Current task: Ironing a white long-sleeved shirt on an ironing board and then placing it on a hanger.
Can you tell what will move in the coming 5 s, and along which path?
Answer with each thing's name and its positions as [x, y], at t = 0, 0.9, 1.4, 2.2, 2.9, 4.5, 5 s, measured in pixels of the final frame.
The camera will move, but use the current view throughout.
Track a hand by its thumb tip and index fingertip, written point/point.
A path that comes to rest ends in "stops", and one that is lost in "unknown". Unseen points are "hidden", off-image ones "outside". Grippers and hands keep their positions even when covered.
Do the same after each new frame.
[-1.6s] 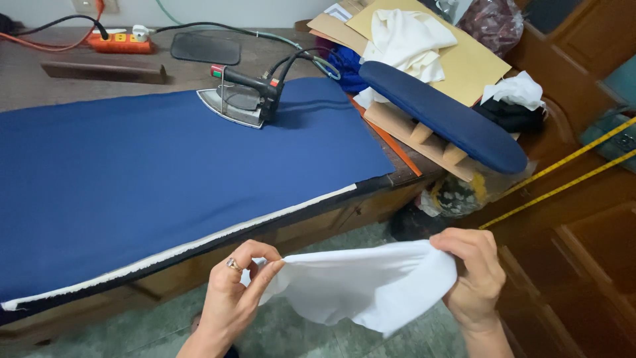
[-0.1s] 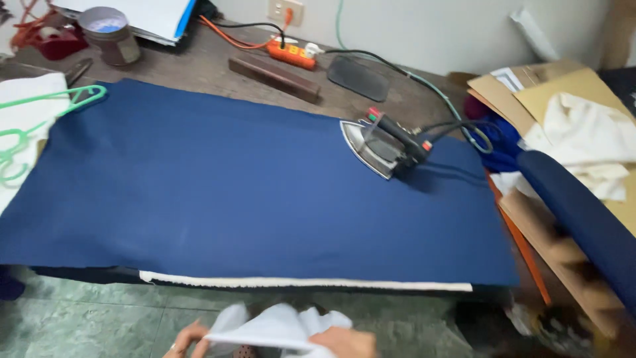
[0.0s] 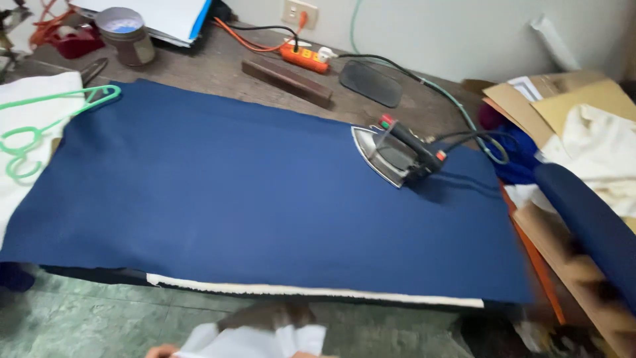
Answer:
white long-sleeved shirt: [248, 343] [324, 223] [282, 212] [282, 210] [282, 210] [255, 255] outside
steam iron with black handle: [396, 153] [396, 153] [396, 153] [398, 155] [383, 201] [419, 145] [419, 145]
right hand: [324, 351]/[332, 347] [390, 255]/[381, 244] [382, 242]/[374, 236] [389, 136]/[399, 146] [376, 217]/[393, 198] [361, 279]/[338, 307] outside

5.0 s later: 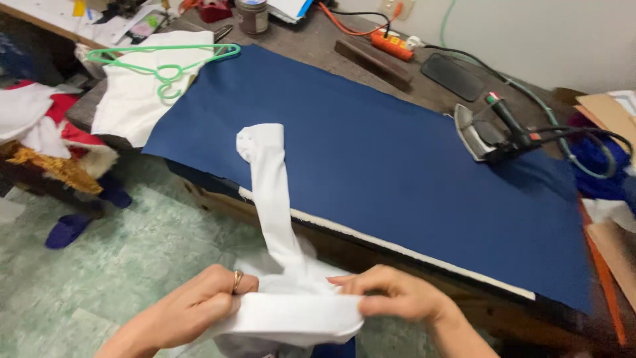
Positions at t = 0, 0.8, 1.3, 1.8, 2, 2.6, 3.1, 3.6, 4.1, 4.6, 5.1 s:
white long-sleeved shirt: [288, 298] outside [433, 341] [465, 321] [431, 315] [439, 282] [407, 292] [497, 193] [467, 173] [461, 168] [466, 162]
left hand: [240, 298]/[220, 297] outside/[356, 343] [334, 258]/[335, 266] [317, 256]/[313, 257] [304, 254]/[298, 246] [323, 232]/[297, 242] [293, 262]/[282, 250] [362, 160]/[360, 147] [369, 142]/[372, 126] [367, 144]/[362, 125] [375, 149]/[374, 142]
right hand: [357, 312]/[357, 319] outside outside [544, 333]/[515, 325] [512, 357]/[492, 322] [557, 318]/[542, 295] [509, 346]/[507, 341] [615, 294]/[622, 283] [524, 203]/[522, 198] [506, 203]/[511, 191] [519, 200]/[519, 202]

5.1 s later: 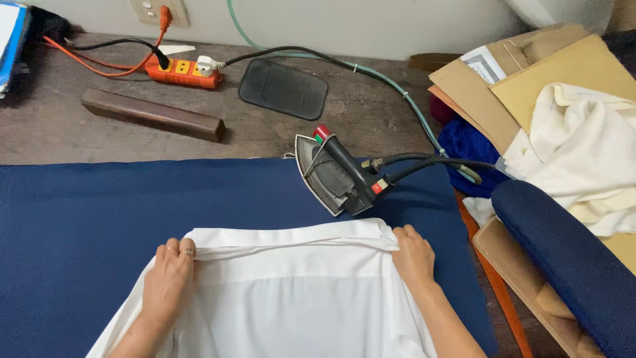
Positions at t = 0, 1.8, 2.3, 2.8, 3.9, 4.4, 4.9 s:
white long-sleeved shirt: [288, 293] [231, 304] stops
steam iron with black handle: [338, 174] [335, 174] [333, 191] [339, 286] [247, 288] [287, 316] [360, 357]
right hand: [396, 243]/[396, 244] [321, 152]/[329, 152] [317, 174]/[327, 180] [321, 287]/[339, 285] [213, 312]/[259, 287] [258, 353]/[301, 324] outside

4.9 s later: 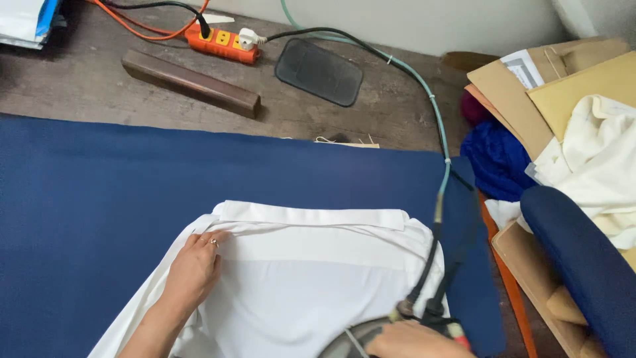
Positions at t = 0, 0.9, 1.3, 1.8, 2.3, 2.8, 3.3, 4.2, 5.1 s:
white long-sleeved shirt: [283, 288] [284, 286] [297, 288] [280, 303] [226, 244] [240, 246] stops
steam iron with black handle: [383, 340] [407, 158] [409, 155] [409, 155] [409, 155] [409, 155] [409, 155] [359, 162] [223, 247]
left hand: [210, 258]/[224, 237] [197, 257]/[186, 237] [220, 252]/[200, 234] [165, 263]/[161, 256] [2, 150]/outside [70, 174]/[53, 176] [168, 310]/[133, 310] [182, 284]/[183, 262] [163, 219]/[186, 197]
right hand: outside [395, 131]/[414, 147] [395, 191]/[406, 165] [423, 221]/[418, 217] [397, 107]/[394, 101] [314, 125]/[312, 119] [402, 122]/[426, 113] [346, 144]/[368, 156] [185, 269]/[229, 248]

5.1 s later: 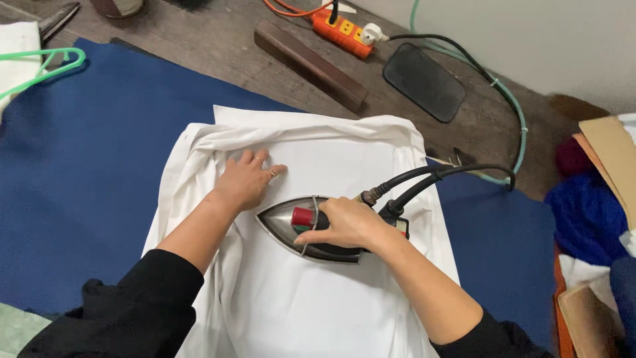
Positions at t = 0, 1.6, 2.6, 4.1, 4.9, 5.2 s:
white long-sleeved shirt: [298, 268] [298, 268] [326, 179] hidden hidden hidden
steam iron with black handle: [318, 229] hidden [459, 145] [459, 137] stops
green plastic hanger: [40, 68] [40, 68] [40, 68] [40, 68] [40, 68] [43, 92]
left hand: [260, 185]/[281, 169] [261, 188]/[277, 169] [304, 144]/[298, 124] unknown

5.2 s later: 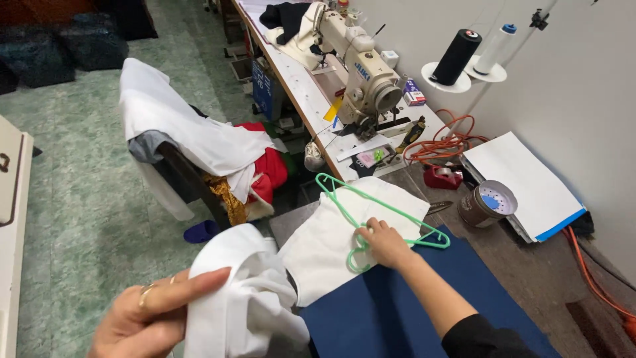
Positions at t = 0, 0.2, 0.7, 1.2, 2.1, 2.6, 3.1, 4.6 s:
white long-sleeved shirt: [243, 298] [254, 295] [211, 317] outside hidden hidden hidden hidden
green plastic hanger: [376, 217] [373, 216] [393, 215] outside hidden hidden hidden hidden
left hand: [194, 323]/[227, 276] [223, 319]/[231, 281] [195, 275]/[211, 262] outside unknown
right hand: [374, 244]/[359, 233] [375, 243]/[366, 238] [385, 246]/[386, 244] unknown

